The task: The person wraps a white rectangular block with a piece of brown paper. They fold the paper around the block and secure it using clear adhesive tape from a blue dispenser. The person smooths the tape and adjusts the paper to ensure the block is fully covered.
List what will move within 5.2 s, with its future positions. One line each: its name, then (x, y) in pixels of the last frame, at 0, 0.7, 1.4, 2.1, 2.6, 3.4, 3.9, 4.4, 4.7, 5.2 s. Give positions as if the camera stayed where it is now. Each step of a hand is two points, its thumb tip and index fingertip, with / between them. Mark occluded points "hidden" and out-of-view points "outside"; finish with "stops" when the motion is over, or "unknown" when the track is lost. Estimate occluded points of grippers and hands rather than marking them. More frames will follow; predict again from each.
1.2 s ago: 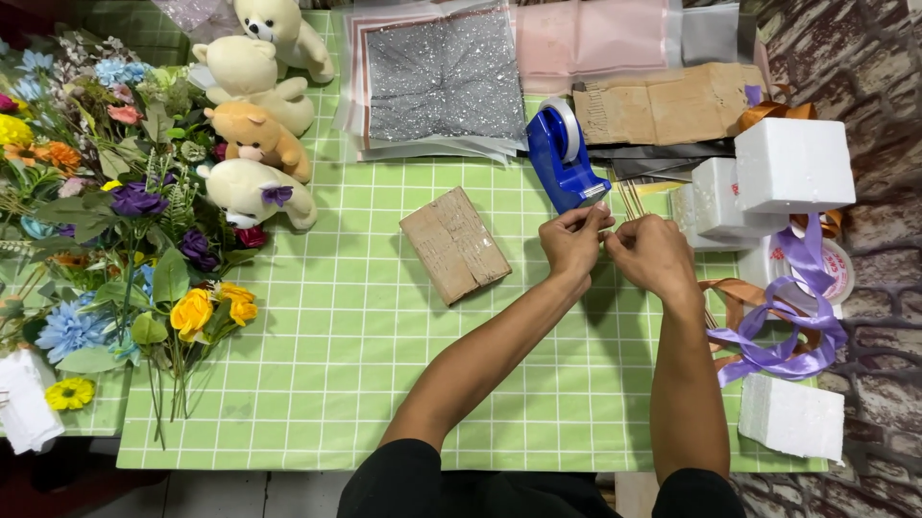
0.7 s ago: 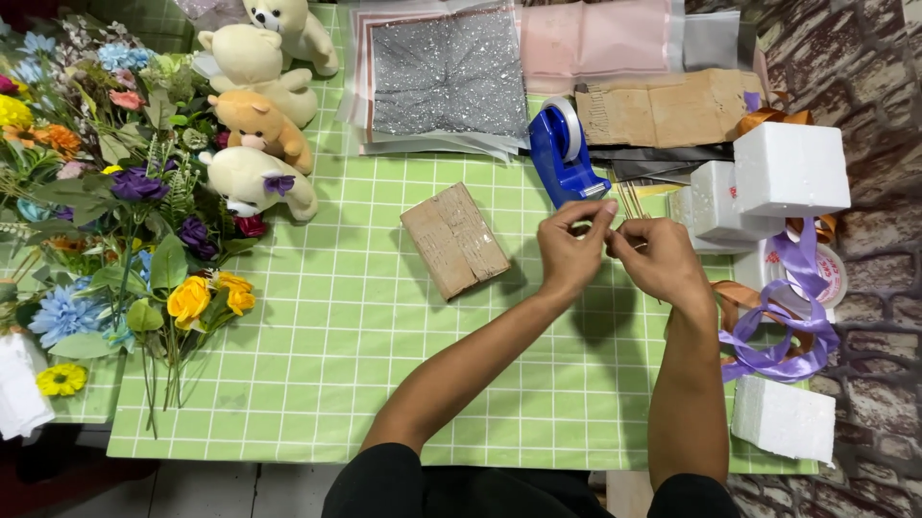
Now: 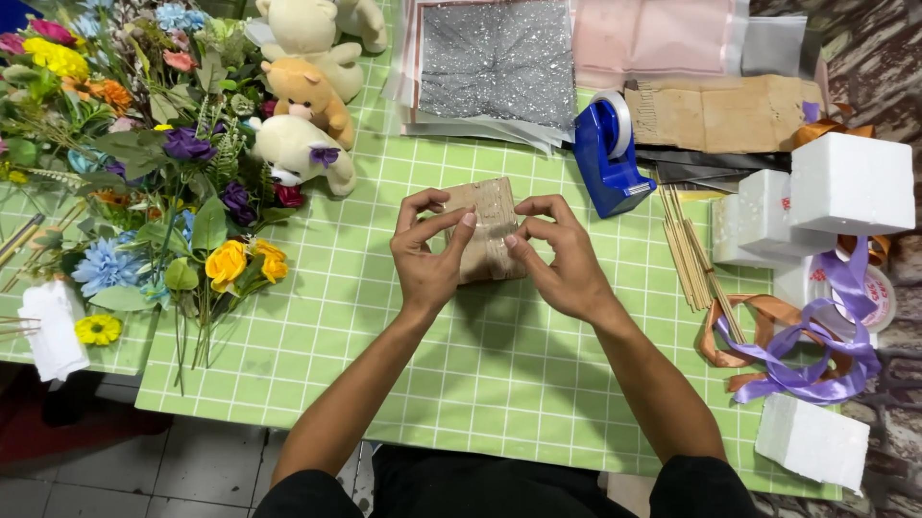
strip of clear tape: (491, 229) (477, 196) (481, 212) (481, 221) (486, 234) (491, 254) stops
left hand: (473, 216)/(471, 206) (457, 189)/(455, 180) (450, 210)/(446, 207) (445, 225)/(444, 225) (449, 238)/(447, 236) (456, 265)/(451, 259) (453, 265)/(449, 262) (451, 267)/(448, 262) (452, 269)/(442, 259) (452, 268)/(447, 252)
right hand: (508, 233)/(515, 250) (498, 196)/(520, 212) (514, 209)/(520, 219) (521, 213)/(526, 225) (526, 230)/(531, 241) (530, 255)/(530, 259) (528, 255)/(530, 259) (523, 256)/(529, 264) (523, 259)/(531, 258) (521, 266)/(522, 249)

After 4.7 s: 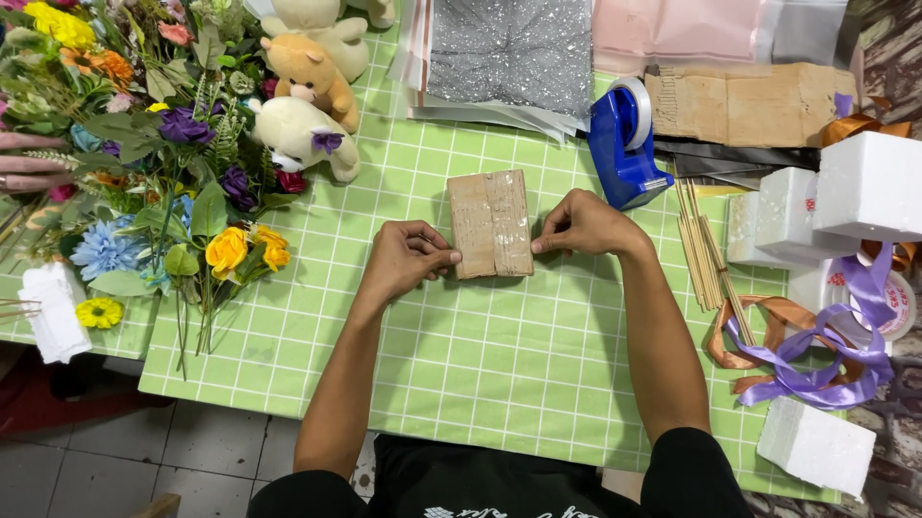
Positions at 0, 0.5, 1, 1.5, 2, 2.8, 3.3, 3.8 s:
white block wrapped in brown paper: (490, 224) (490, 224) (493, 224) (476, 199) (479, 207) (491, 200) (500, 234) (512, 224)
left hand: (458, 261)/(448, 250) (458, 260)/(452, 243) (496, 288)/(481, 235) (473, 228)/(478, 228) (500, 263)/(486, 240) (459, 220)/(439, 182) (488, 256)/(472, 213) (490, 250)/(482, 214)
right hand: (531, 252)/(539, 251) (529, 260)/(531, 242) (532, 247)/(536, 213) (506, 210)/(510, 217) (506, 253)/(508, 225) (518, 239)/(534, 178) (511, 255)/(510, 206) (529, 245)/(523, 187)

